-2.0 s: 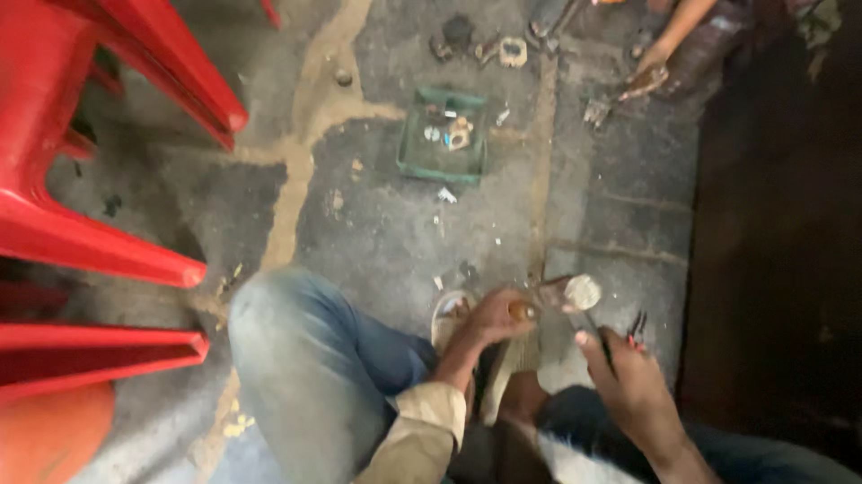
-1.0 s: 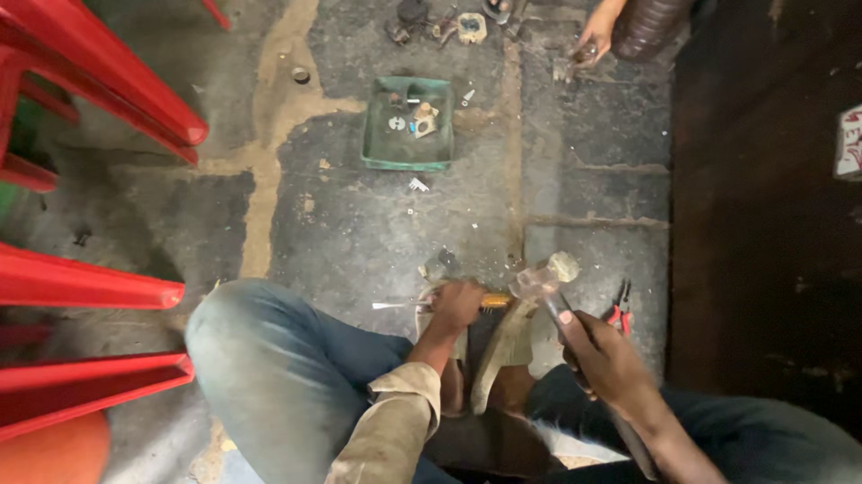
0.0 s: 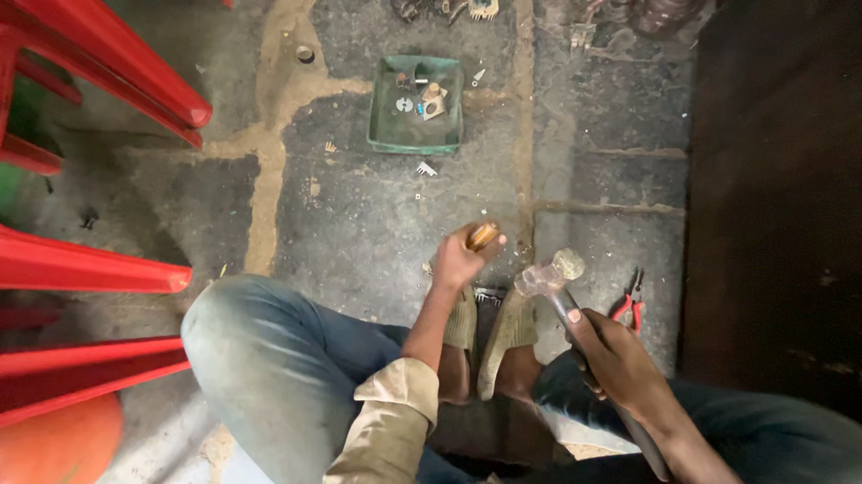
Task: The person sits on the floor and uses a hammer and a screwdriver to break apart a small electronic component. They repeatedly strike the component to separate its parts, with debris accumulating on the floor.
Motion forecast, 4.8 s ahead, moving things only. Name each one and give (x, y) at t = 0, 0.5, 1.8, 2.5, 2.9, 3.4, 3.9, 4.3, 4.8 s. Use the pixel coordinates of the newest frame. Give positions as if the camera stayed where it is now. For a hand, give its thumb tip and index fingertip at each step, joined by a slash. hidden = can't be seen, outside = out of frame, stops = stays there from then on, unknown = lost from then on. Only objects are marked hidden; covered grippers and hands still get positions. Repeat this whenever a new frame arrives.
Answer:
steel hammer with dark handle: (571, 316) (569, 318) (569, 317) (561, 320) (564, 320) (595, 292) (559, 292) (558, 281) (550, 276)
amber-handled screwdriver: (480, 241) (477, 258) (484, 268) (482, 268) (476, 264) (496, 269) (494, 266) (484, 256) (504, 259)
left hand: (504, 242)/(486, 235) (510, 254)/(490, 262) (509, 264)/(498, 273) (507, 261)/(500, 271) (501, 259)/(493, 270) (517, 262)/(503, 275) (513, 268)/(505, 268) (505, 255)/(496, 266) (526, 262)/(523, 258)
right hand: (575, 314)/(575, 352) (573, 318)/(572, 354) (574, 316)/(574, 356) (570, 320)/(566, 354) (571, 320)/(571, 358) (593, 307)/(590, 325) (557, 304)/(567, 314) (557, 292)/(565, 316) (545, 285)/(561, 292)

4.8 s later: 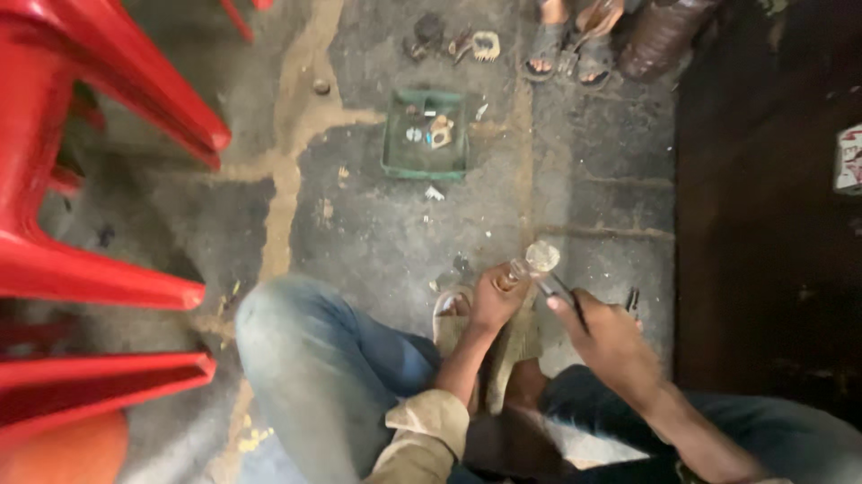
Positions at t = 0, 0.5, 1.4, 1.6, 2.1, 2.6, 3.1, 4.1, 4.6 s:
steel hammer with dark handle: (556, 292) (549, 291) (557, 298) (617, 265) (538, 311) (649, 266) (577, 303) (562, 336) (562, 336)
amber-handled screwdriver: (508, 278) (517, 285) (515, 297) (516, 289) (513, 314) (500, 290) (446, 276) (638, 293) (612, 281)
finned metal component housing: (497, 317) (497, 317) (497, 317) (497, 317) (497, 317) (497, 317) (497, 317) (483, 322) (496, 300)
left hand: (529, 281)/(526, 278) (531, 282)/(524, 280) (537, 295)/(536, 289) (533, 292)/(529, 289) (542, 316)/(536, 304) (517, 292)/(507, 299) (468, 268)/(465, 266) (501, 319)/(484, 330) (502, 308)/(487, 295)
right hand: (553, 300)/(567, 307) (552, 294)/(556, 306) (558, 307)/(571, 327) (626, 285)/(622, 317) (546, 325)/(549, 321) (648, 311)/(623, 318) (571, 298)/(564, 326) (633, 279)/(623, 288) (600, 278)/(592, 281)

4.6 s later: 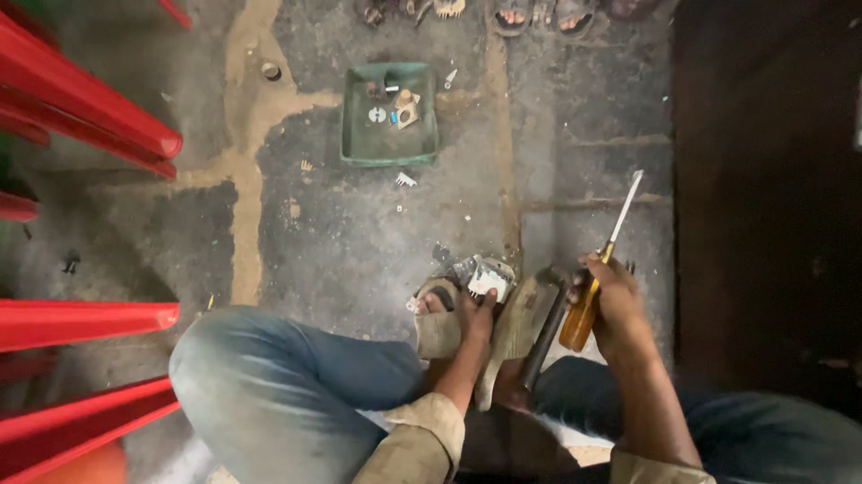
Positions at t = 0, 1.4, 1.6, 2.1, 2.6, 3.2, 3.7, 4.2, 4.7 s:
steel hammer with dark handle: (550, 327) (550, 327) (550, 327) (550, 327) (550, 327) (550, 327) (549, 327) (555, 329) (538, 354)
amber-handled screwdriver: (603, 261) (591, 253) (584, 252) (530, 292) (520, 282) (498, 262) (486, 263) (444, 258) (467, 240)
finned metal component housing: (490, 280) hidden (467, 274) (473, 281) hidden hidden hidden hidden hidden
small circuit board with wires: (465, 270) (452, 227) (445, 212) stops
left hand: (496, 289)/(480, 277) (467, 278)/(477, 254) (470, 285)/(482, 268) (471, 298)/(483, 277) (502, 264)/(492, 250) (486, 249)/(511, 266) (507, 265)/(504, 262) (467, 244)/(464, 242) (495, 228)/(489, 237)
right hand: (590, 259)/(582, 262) (581, 261)/(576, 255) (566, 264)/(572, 253) (544, 318)/(539, 293) (524, 296)/(533, 273) (562, 277)/(578, 283) (542, 303)/(542, 312) (556, 296)/(556, 302) (558, 288)/(559, 289)

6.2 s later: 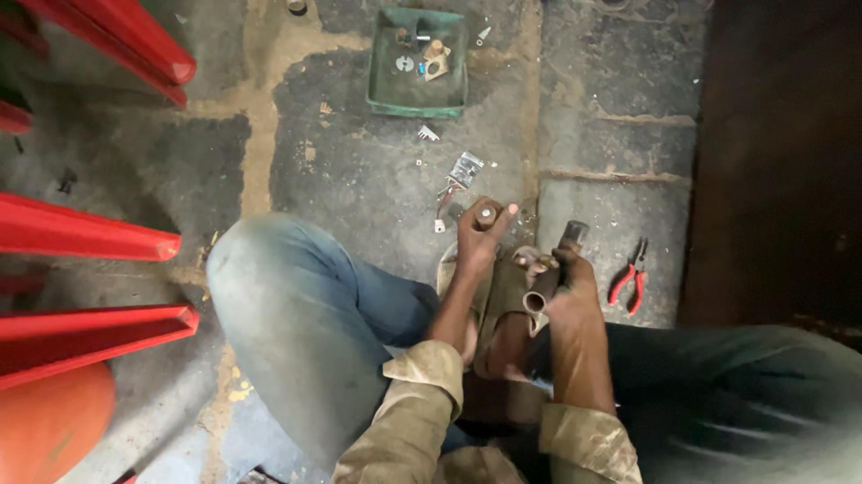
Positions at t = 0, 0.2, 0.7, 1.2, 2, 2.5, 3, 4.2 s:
steel hammer with dark handle: (554, 272) (574, 278) (586, 290) (632, 231) (572, 265) (652, 269) (679, 286) (626, 262)
amber-handled screwdriver: (486, 215) (482, 217) (487, 216) (512, 235) (528, 240) (509, 226) (504, 224) (512, 234)
left hand: (514, 210)/(501, 220) (510, 210)/(497, 220) (516, 217)/(510, 197) (538, 239)/(529, 230) (542, 246)/(536, 238) (530, 228)/(520, 228) (527, 228)/(514, 230) (534, 239)/(526, 236)
right hand: (555, 249)/(557, 247) (573, 262)/(580, 265) (581, 273)/(591, 272) (593, 271)/(600, 272) (585, 286)/(597, 287) (656, 274)/(618, 295) (662, 287)/(632, 301) (620, 279)/(607, 295)

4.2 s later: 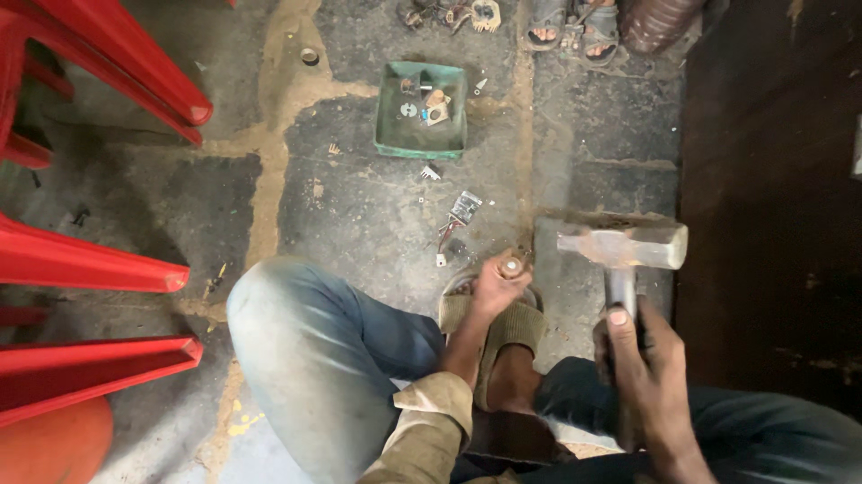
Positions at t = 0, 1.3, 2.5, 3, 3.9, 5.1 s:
steel hammer with dark handle: (621, 302) (614, 320) (612, 285) (695, 239) (745, 298) (584, 285)
amber-handled screwdriver: (509, 268) (509, 255) (520, 264) (529, 265) (528, 264) (522, 258)
left hand: (530, 272)/(523, 269) (527, 263)/(523, 259) (539, 270)/(533, 264) (548, 271)/(539, 266) (547, 268)/(541, 262) (539, 264)/(534, 256)
right hand: (614, 312)/(602, 328) (616, 325)/(609, 357) (607, 308)/(617, 313) (670, 291)/(664, 295) (712, 322)/(690, 312) (582, 300)/(592, 316)

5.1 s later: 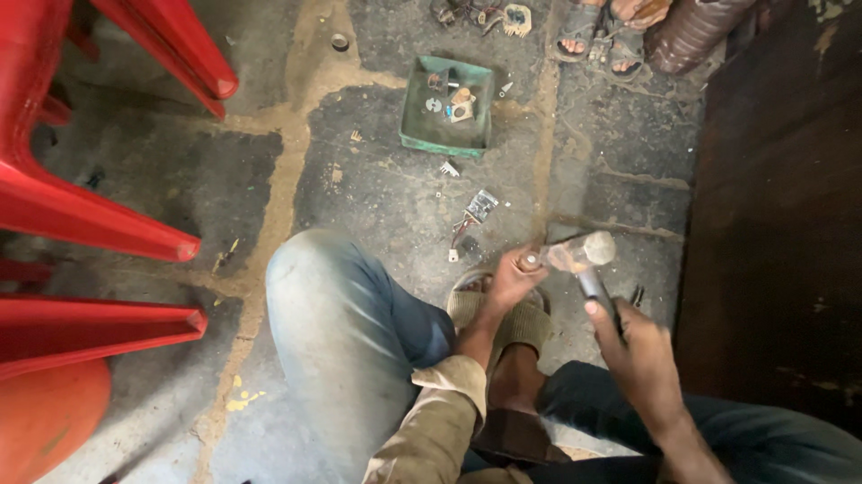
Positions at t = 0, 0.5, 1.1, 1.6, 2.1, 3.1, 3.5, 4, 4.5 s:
steel hammer with dark handle: (595, 292) (596, 302) (623, 304) (612, 327) (595, 330) (591, 330) (588, 330) (640, 251) (662, 298)
amber-handled screwdriver: (529, 262) (550, 273) (548, 269) (502, 251) (500, 253) (506, 259) (508, 259) (533, 264) (537, 258)
left hand: (546, 270)/(541, 261) (567, 285)/(569, 269) (561, 277)/(558, 272) (524, 255)/(515, 254) (524, 259)/(511, 261) (528, 267)/(523, 263) (529, 267)/(524, 264) (552, 271)/(547, 265) (552, 262)/(548, 255)
right hand: (592, 306)/(600, 322) (593, 313)/(608, 335) (606, 311)/(605, 340) (615, 324)/(597, 351) (598, 328)/(584, 360) (593, 328)/(580, 362) (588, 329)/(577, 363) (643, 285)/(635, 305) (654, 313)/(643, 345)

